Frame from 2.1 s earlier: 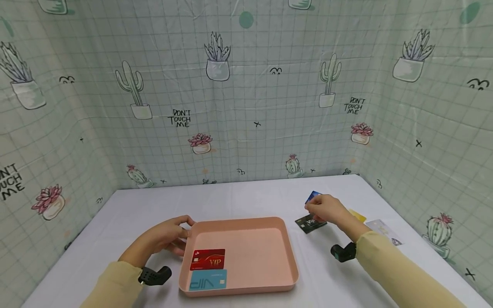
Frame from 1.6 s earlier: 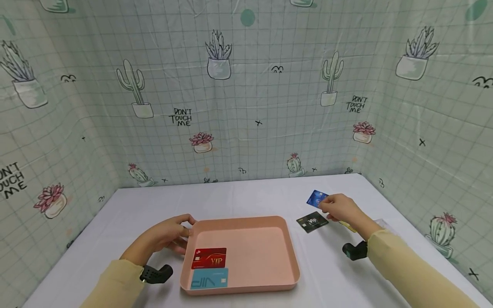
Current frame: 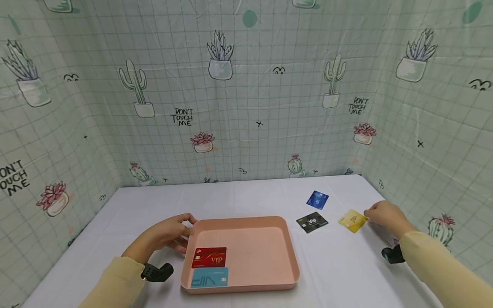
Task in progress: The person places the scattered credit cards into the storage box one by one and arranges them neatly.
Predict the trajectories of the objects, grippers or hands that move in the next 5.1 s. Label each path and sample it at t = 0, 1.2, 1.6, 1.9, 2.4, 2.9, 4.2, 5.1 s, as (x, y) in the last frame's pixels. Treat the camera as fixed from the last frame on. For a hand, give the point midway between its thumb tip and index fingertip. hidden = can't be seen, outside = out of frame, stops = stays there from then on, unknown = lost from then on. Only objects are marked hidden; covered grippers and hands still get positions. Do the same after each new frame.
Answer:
white VIP card: hidden hidden (387, 240) (383, 234) (362, 225) (344, 215) (306, 213) (273, 215)

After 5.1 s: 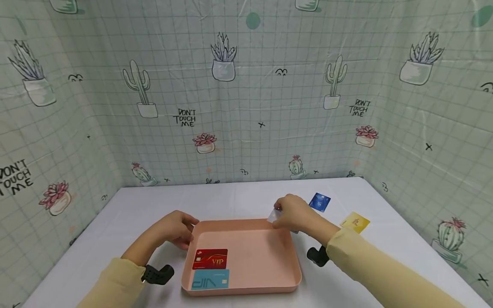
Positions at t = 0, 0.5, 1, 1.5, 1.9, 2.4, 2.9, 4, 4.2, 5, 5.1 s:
white VIP card: (276, 216) (261, 220) (251, 225) (241, 225) (236, 227) (232, 233) (229, 239) (237, 238) (235, 238) (213, 240) (212, 240)
right hand: (277, 216) (264, 220) (255, 226) (246, 226) (239, 229) (233, 235) (233, 237) (250, 239) (248, 239) (227, 240) (225, 240)

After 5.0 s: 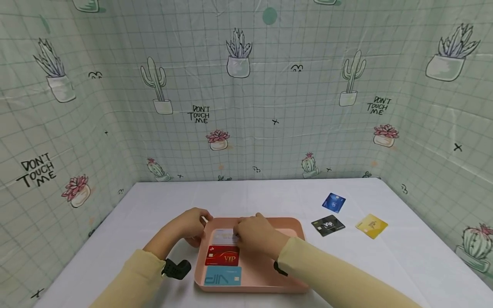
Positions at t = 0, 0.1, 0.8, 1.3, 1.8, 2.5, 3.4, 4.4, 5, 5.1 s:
right hand: (239, 238) (237, 238) (236, 237) (241, 229) (260, 214) (288, 204) (324, 211) (345, 207) stops

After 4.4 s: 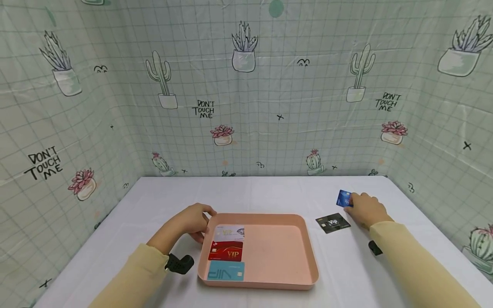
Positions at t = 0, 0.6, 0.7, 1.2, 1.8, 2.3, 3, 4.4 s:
dark blue VIP card: (345, 198) (344, 199) (345, 199) (341, 197) (344, 198) (343, 200) (346, 202) (331, 193)
right hand: (350, 205) (350, 207) (350, 206) (342, 201) (341, 200) (347, 205) (353, 201) (337, 197)

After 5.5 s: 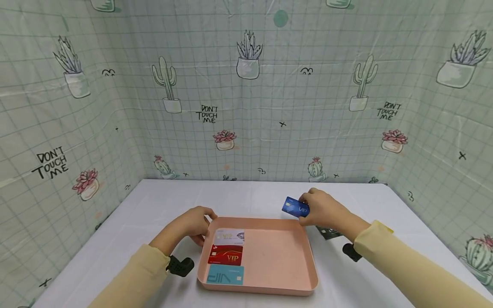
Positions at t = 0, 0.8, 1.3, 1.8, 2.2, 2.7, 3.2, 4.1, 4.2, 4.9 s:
dark blue VIP card: (296, 207) (287, 231) (288, 250) (290, 267) (290, 273) (289, 276) stops
right hand: (301, 210) (292, 233) (293, 252) (295, 268) (295, 274) (294, 277) (295, 278) (294, 272) (295, 270) (305, 237)

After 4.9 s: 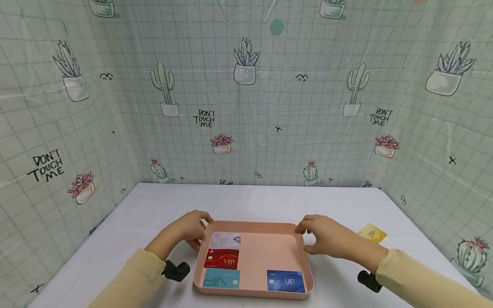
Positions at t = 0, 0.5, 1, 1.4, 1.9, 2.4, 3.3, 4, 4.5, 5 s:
black VIP card: (328, 232) (328, 232) (328, 232) (328, 232) (329, 232) (330, 232) (328, 223) (321, 218) (313, 217) (301, 224)
right hand: (301, 240) (317, 228) (329, 222) (336, 225) (337, 227) (342, 234) (340, 229) (333, 224) (325, 223) (314, 228)

